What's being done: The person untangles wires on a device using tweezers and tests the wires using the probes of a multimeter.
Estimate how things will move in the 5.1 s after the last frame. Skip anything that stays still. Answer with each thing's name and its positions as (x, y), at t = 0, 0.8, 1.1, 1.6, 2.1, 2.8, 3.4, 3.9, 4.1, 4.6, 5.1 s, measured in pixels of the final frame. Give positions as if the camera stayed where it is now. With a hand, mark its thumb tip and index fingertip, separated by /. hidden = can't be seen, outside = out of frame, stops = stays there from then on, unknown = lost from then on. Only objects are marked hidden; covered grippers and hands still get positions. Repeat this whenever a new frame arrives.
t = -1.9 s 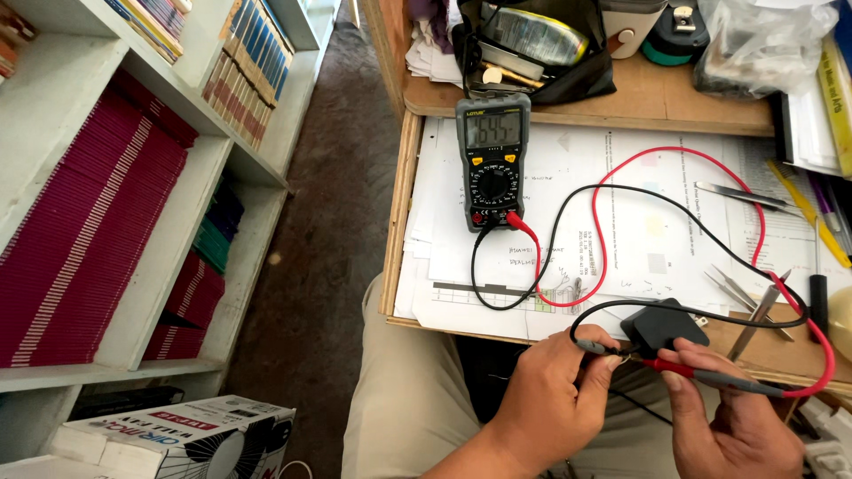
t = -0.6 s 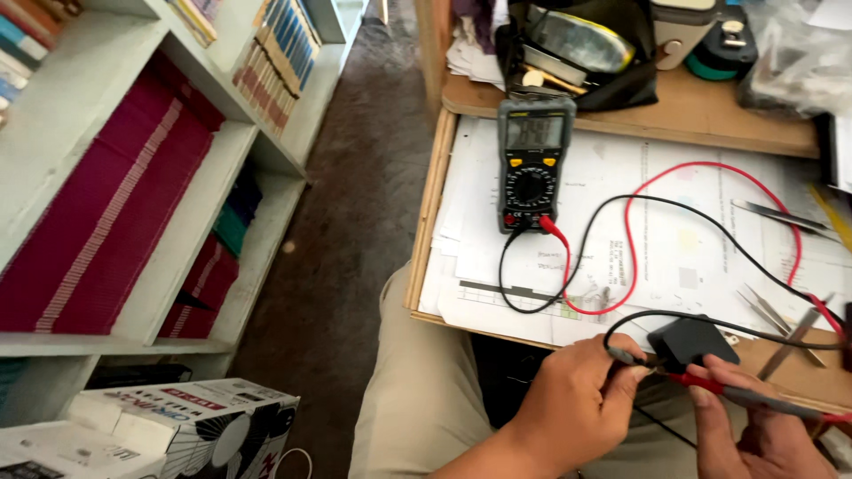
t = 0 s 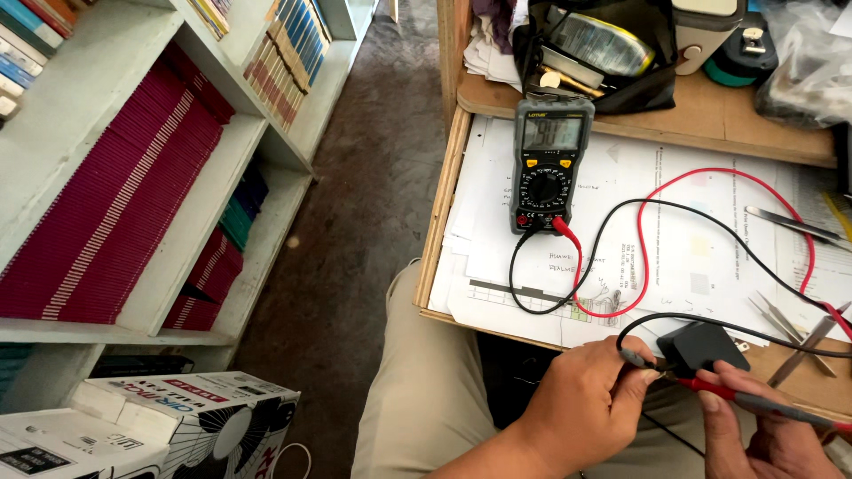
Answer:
black power adapter with cable: (702, 349) (712, 350) (714, 350) (716, 350) (717, 350) (725, 353) (709, 362) (700, 364) (705, 363) (707, 356) (695, 353)
red multimeter probe: (745, 399) (748, 404) (757, 405) (753, 405) (749, 405) (756, 408) (799, 454) (737, 447) (743, 444) (742, 433) (720, 432)
black multimeter probe: (638, 361) (638, 360) (635, 361) (632, 361) (633, 361) (603, 358) (634, 368) (648, 366) (654, 366) (659, 366) (640, 354)
left hand: (648, 373)/(649, 361) (651, 375)/(658, 364) (650, 372)/(657, 361) (650, 374)/(656, 365) (652, 373)/(659, 364) (622, 376)/(627, 377) (655, 393)/(649, 390) (659, 406)/(658, 413) (666, 407)/(670, 414) (663, 394)/(653, 398) (647, 382)/(648, 395)
right hand: (713, 388)/(726, 365) (714, 400)/(729, 379) (720, 403)/(734, 378) (717, 402)/(732, 381) (713, 402)/(727, 383) (715, 404)/(731, 387) (760, 467)/(758, 450) (693, 421)/(676, 412) (693, 418)/(681, 414) (684, 407)/(678, 411) (678, 406)/(661, 406)

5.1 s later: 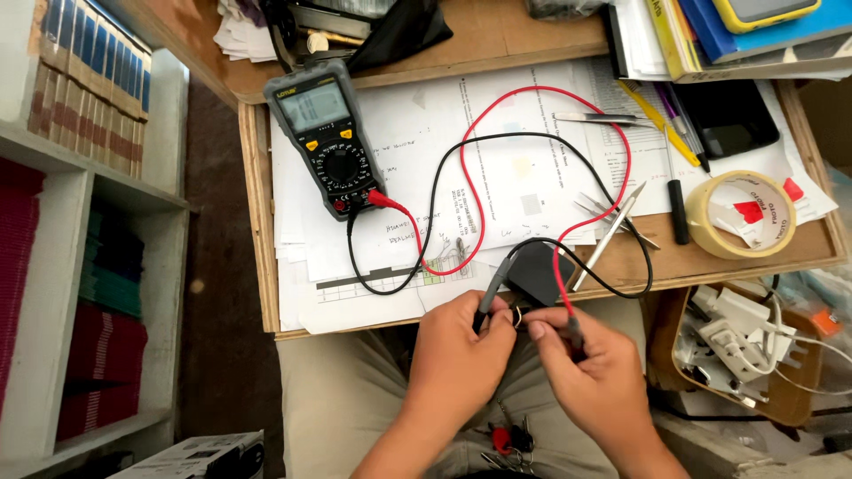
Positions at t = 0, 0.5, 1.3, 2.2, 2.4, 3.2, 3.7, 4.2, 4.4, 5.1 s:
red multimeter probe: (575, 337) (572, 340) (579, 334) (585, 355) (585, 347) (584, 333) (574, 322) (578, 328) (587, 331) (589, 319)
black multimeter probe: (491, 293) (488, 294) (489, 293) (490, 293) (491, 296) (492, 293) (501, 290) (506, 288) (506, 286) (514, 285)
left hand: (503, 317)/(508, 328) (507, 315)/(509, 328) (510, 316)/(511, 327) (515, 310)/(514, 328) (518, 313)/(516, 330) (514, 314)/(518, 322) (519, 312)/(513, 328) (515, 314)/(504, 335) (522, 317)/(505, 335) (523, 320)/(509, 334)
right hand: (537, 327)/(525, 332) (533, 331)/(525, 335) (535, 330)/(525, 331) (534, 340)/(534, 325) (537, 333)/(533, 325) (534, 320)/(530, 322) (536, 321)/(534, 327) (543, 325)/(530, 313) (548, 322)/(540, 312) (545, 319)/(540, 317)

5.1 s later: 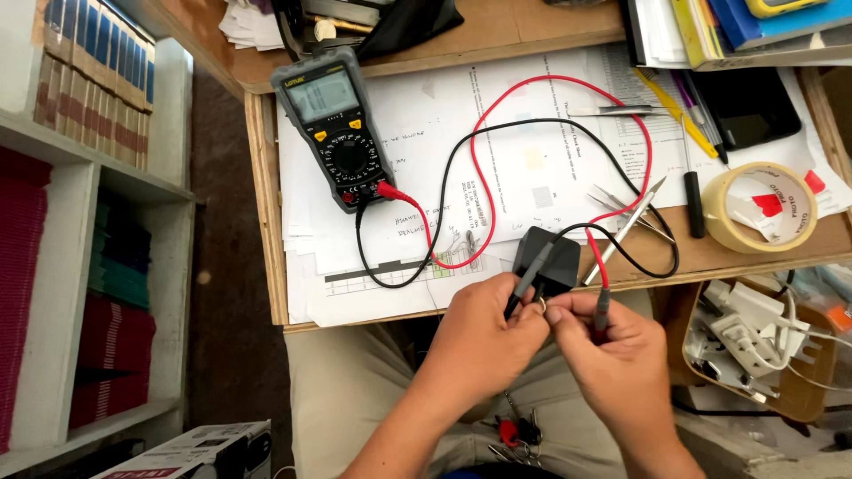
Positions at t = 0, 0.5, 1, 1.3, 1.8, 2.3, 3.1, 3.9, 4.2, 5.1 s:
red multimeter probe: (602, 313) (608, 341) (603, 330) (621, 311) (631, 306) (614, 309) (609, 306) (675, 297) (663, 277) (640, 300)
left hand: (534, 313)/(520, 328) (541, 300)/(535, 318) (549, 304)/(565, 315) (551, 304)/(557, 301) (546, 295)/(549, 290) (549, 306)/(552, 305) (543, 290)/(528, 319) (542, 291)/(543, 311) (549, 292)/(545, 313) (549, 297)/(554, 316)
right hand: (556, 312)/(551, 310) (560, 317)/(558, 313) (562, 313)/(555, 308) (562, 306)/(562, 308) (581, 298)/(570, 290) (560, 305)/(559, 312) (554, 298)/(552, 302) (694, 287)/(620, 259) (638, 300)/(603, 274) (589, 306)/(612, 293)

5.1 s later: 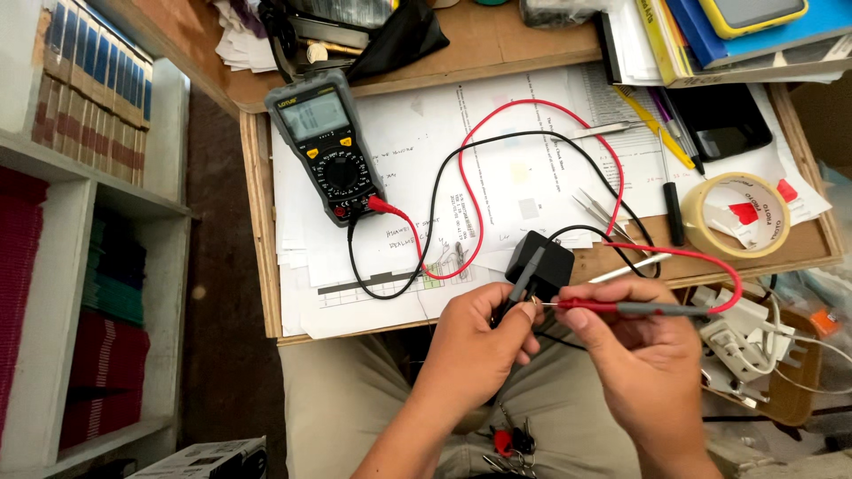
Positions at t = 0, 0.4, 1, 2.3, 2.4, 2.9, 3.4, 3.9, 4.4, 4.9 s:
black power adapter with cable: (541, 265) (541, 262) (540, 262) (540, 262) (539, 263) (538, 262) (540, 258) (540, 259) (541, 258) (540, 248)
red multimeter probe: (623, 307) (620, 308) (617, 309) (603, 339) (597, 345) (585, 358) (575, 355) (567, 358) (574, 347) (586, 314)
black multimeter probe: (522, 282) (521, 281) (522, 281) (521, 284) (521, 283) (523, 280) (523, 281) (527, 284) (517, 276) (509, 260)
left hand: (536, 306)/(542, 324) (535, 303)/(541, 322) (533, 303)/(543, 322) (526, 307)/(526, 318) (523, 312)/(524, 318) (524, 303)/(518, 316) (526, 299)/(522, 312) (527, 300)/(529, 311) (527, 296)/(532, 303) (522, 277)/(529, 285)
right hand: (575, 314)/(596, 301) (570, 311)/(592, 302) (569, 314)/(592, 303) (555, 331)/(581, 323) (551, 333)/(571, 334) (555, 333)/(562, 334) (551, 327)/(554, 327) (550, 330)/(550, 327) (548, 330)/(558, 318) (553, 305)/(559, 288)

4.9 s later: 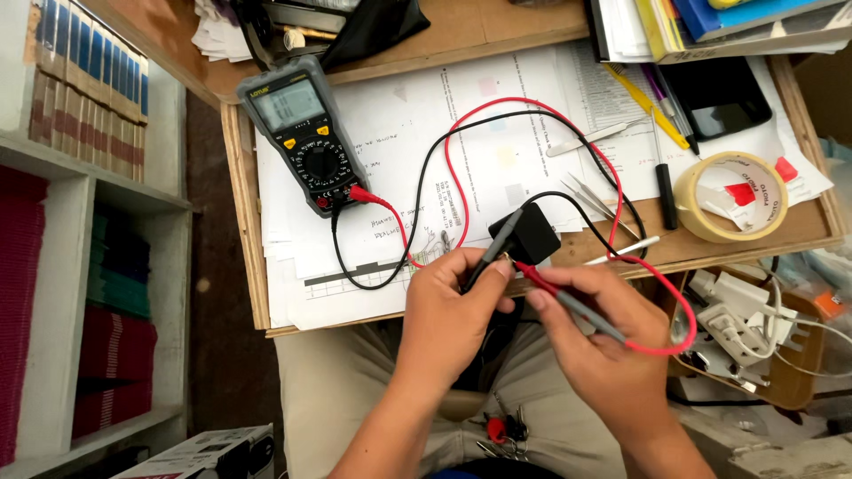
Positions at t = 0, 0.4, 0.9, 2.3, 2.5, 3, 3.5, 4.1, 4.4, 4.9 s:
black power adapter with cable: (524, 234) (517, 235) (515, 224) (483, 206) (488, 188) (506, 170) (500, 178) stops
red multimeter probe: (570, 301) (517, 319) (516, 295) (522, 287) (525, 277) (512, 256) (501, 276) (493, 278) (495, 273) (502, 277)
black multimeter probe: (494, 247) (472, 246) (468, 227) (453, 207) (454, 190) (475, 196) (469, 209) (459, 208) (457, 207) (461, 215)
long metal spudger: (620, 251) (620, 251) (620, 251) (685, 319) (757, 236) (648, 147) (645, 161) (641, 179) (639, 188) hidden
metal tweezers: (588, 138) (588, 138) (588, 138) (588, 138) (588, 138) (588, 138) (611, 130) (648, 117) (671, 108) (641, 130)
left hand: (507, 265)/(515, 273) (480, 259)/(484, 283) (479, 241)/(490, 254) (463, 229)/(477, 242) (466, 217)/(480, 221) (490, 208)/(502, 205) (478, 221)/(496, 231) (469, 223)/(483, 233) (468, 222)/(485, 230) (472, 231)/(492, 231)
right hand: (537, 293)/(543, 275) (507, 305)/(497, 287) (508, 294)/(514, 253) (722, 375)/(715, 342) (747, 290)/(794, 304) (628, 204)/(638, 196) (585, 132)/(582, 143) (552, 135)/(547, 150) (733, 76)/(753, 55) (665, 157)/(676, 164)

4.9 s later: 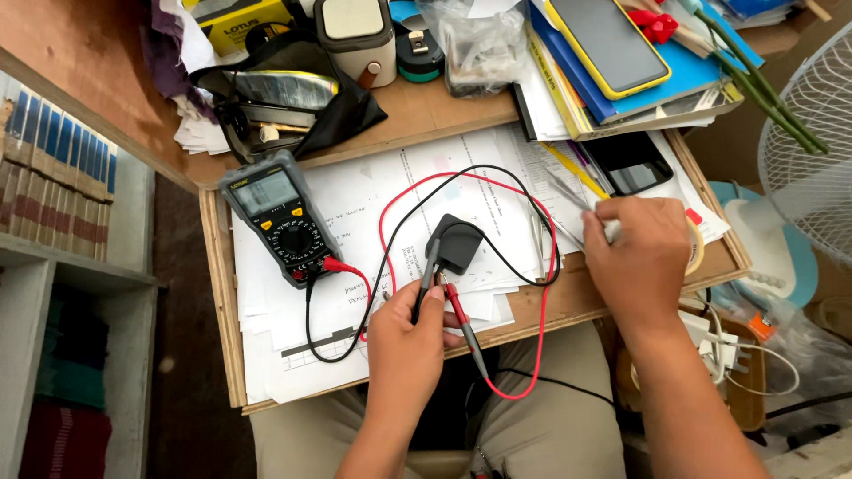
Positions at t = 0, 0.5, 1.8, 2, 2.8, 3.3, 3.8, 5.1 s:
black power adapter with cable: (454, 243) (453, 248) (450, 259) (450, 259) (444, 262) (452, 263) (458, 263) (459, 249)
red multimeter probe: (467, 331) (469, 337) (467, 350) (467, 350) (453, 316) (465, 312) (470, 314) hidden
black multimeter probe: (426, 277) (429, 284) (418, 286) (412, 286) (479, 294) (495, 308) (493, 306) (488, 297)
pointed metal tweezers: (538, 241) (532, 249) (560, 202) stops
left hand: (436, 291)/(455, 289) (439, 300)/(457, 300) (423, 308)/(433, 304) (411, 312)/(433, 301) (427, 322)/(436, 305) (445, 314)/(454, 316) (464, 297)/(459, 318) (436, 285)/(445, 297)
right hand: (593, 215)/(602, 220) (563, 273)/(541, 250) (604, 244)/(606, 235) (604, 331)/(598, 330) (456, 327)/(467, 302) (477, 325)/(469, 315) (475, 318)/(474, 330) (469, 310)/(462, 301)

